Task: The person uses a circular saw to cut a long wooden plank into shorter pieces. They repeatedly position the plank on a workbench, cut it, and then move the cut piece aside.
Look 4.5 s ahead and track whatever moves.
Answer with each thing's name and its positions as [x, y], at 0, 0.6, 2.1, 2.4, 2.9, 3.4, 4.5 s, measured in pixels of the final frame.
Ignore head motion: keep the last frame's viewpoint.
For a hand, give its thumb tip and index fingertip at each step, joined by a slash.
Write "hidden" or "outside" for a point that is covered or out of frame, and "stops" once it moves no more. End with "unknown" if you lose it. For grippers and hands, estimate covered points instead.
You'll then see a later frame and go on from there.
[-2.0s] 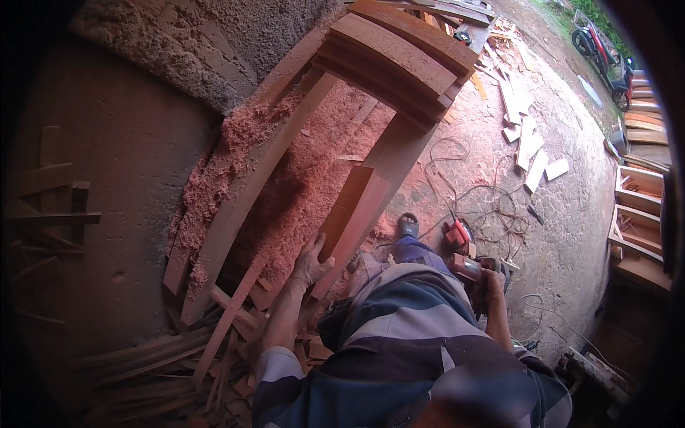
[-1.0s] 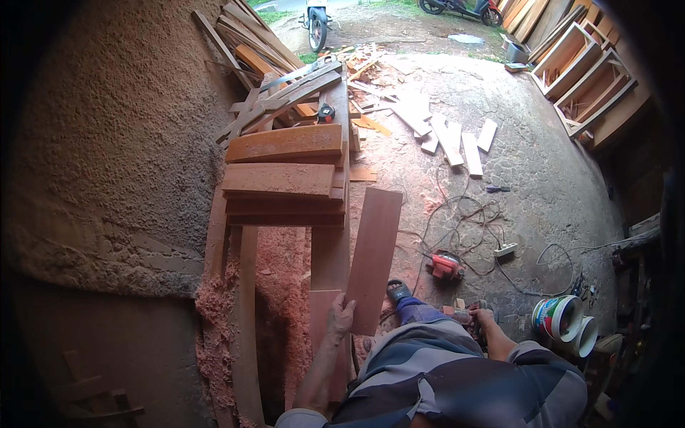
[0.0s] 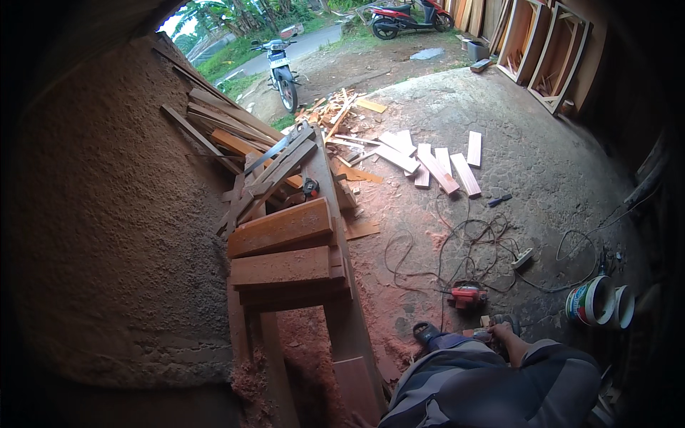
circular saw: [490, 331] [497, 335] [501, 319] [493, 313] [449, 317] [353, 389] [338, 384]
thin reddish wooden board: [309, 118] [337, 153] hidden hidden hidden hidden hidden
thin reddish wooden board: [358, 392] [385, 315] [415, 170] [415, 170] [415, 170] hidden hidden
thick orange-brown wooden plank: [280, 267] [280, 267] [284, 288] [311, 353] outside outside outside
left hand: [388, 406]/[355, 397] [399, 350]/[377, 326] [296, 296]/[297, 293] [332, 366]/[323, 361] outside [388, 425]/outside outside
right hand: [488, 331]/[491, 331] [493, 335]/[498, 336] [496, 322]/[497, 320] [488, 315]/[487, 308] [460, 331]/[453, 318] [370, 382]/[357, 376] [345, 372]/[338, 376]

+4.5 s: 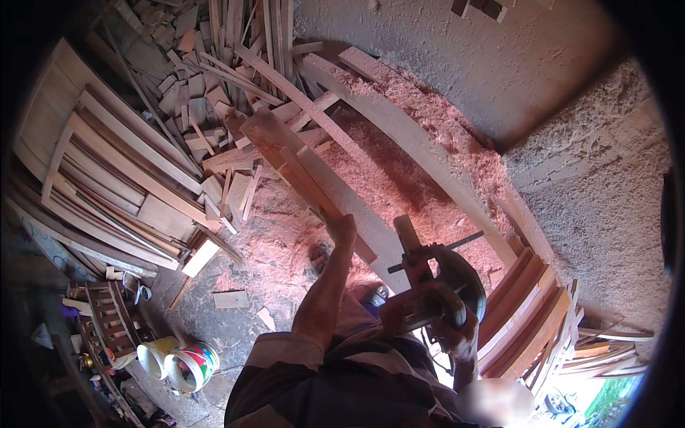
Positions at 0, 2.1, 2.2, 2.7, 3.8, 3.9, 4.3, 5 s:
circular saw: [437, 294] [386, 278] [385, 273] [365, 255] [328, 214] [325, 212] [317, 201] [304, 186]
thick orange-brown wooden plank: [325, 205] [325, 193] [325, 187] [318, 181] [297, 159] [295, 157] [280, 142] [280, 142]
left hand: [346, 214]/[318, 203] [327, 222]/[331, 199] [321, 212]/[330, 193] [313, 206]/[321, 190] [286, 183]/[293, 163] [285, 182]/[290, 160] [272, 192]/[267, 193] [264, 210]/[277, 213]
right hand: [440, 321]/[441, 302] [390, 314]/[391, 289] [389, 311]/[389, 285] [370, 291]/[368, 270] [331, 249]/[329, 226] [328, 246]/[326, 224] [315, 234]/[315, 214] [298, 214]/[300, 195]

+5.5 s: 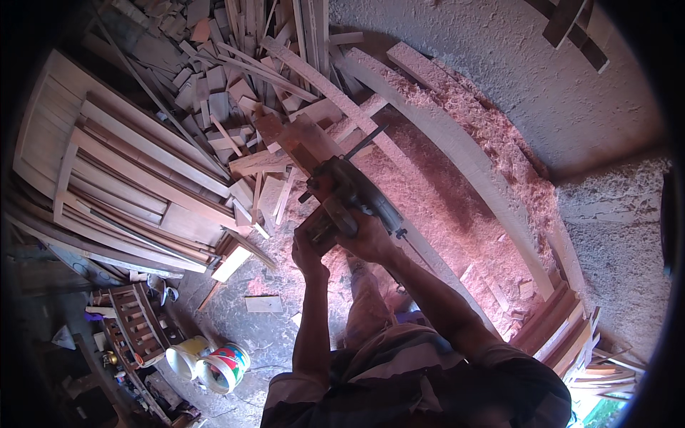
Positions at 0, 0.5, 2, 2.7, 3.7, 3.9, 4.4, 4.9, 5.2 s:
circular saw: [342, 203] [333, 193] [485, 305] [497, 343] [501, 345] [502, 342] [499, 338] [464, 330] [451, 327]
thick orange-brown wooden plank: [308, 160] [308, 160] [381, 222] [398, 244] [402, 242] [397, 232] [382, 219] [383, 230] [385, 231]
left hand: [296, 229]/[309, 223] [287, 218]/[298, 211] [394, 217]/[358, 208] [413, 266]/[391, 238] [412, 236]/[377, 232] [406, 230]/[376, 221] [387, 208]/[358, 204] [371, 236]/[369, 209] [384, 262]/[392, 231]
right hand: [339, 238]/[342, 218] [326, 222]/[330, 203] [476, 328]/[484, 311] [491, 362]/[495, 346] [500, 364]/[506, 341] [499, 364]/[506, 339] [496, 359]/[499, 340] [465, 365]/[471, 343] [452, 358]/[458, 334]

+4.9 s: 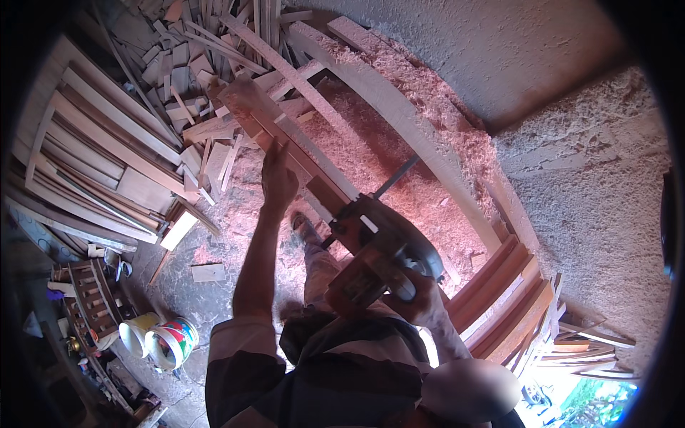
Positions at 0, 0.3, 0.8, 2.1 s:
circular saw: [380, 255] [368, 255] [370, 250] [338, 220]
left hand: [290, 170]/[287, 144] [305, 200]/[310, 167] [308, 181]/[310, 164] [285, 178]/[293, 154]
right hand: [387, 298]/[390, 271] [373, 293]/[377, 264] [371, 290]/[373, 261] [346, 263]/[343, 237]

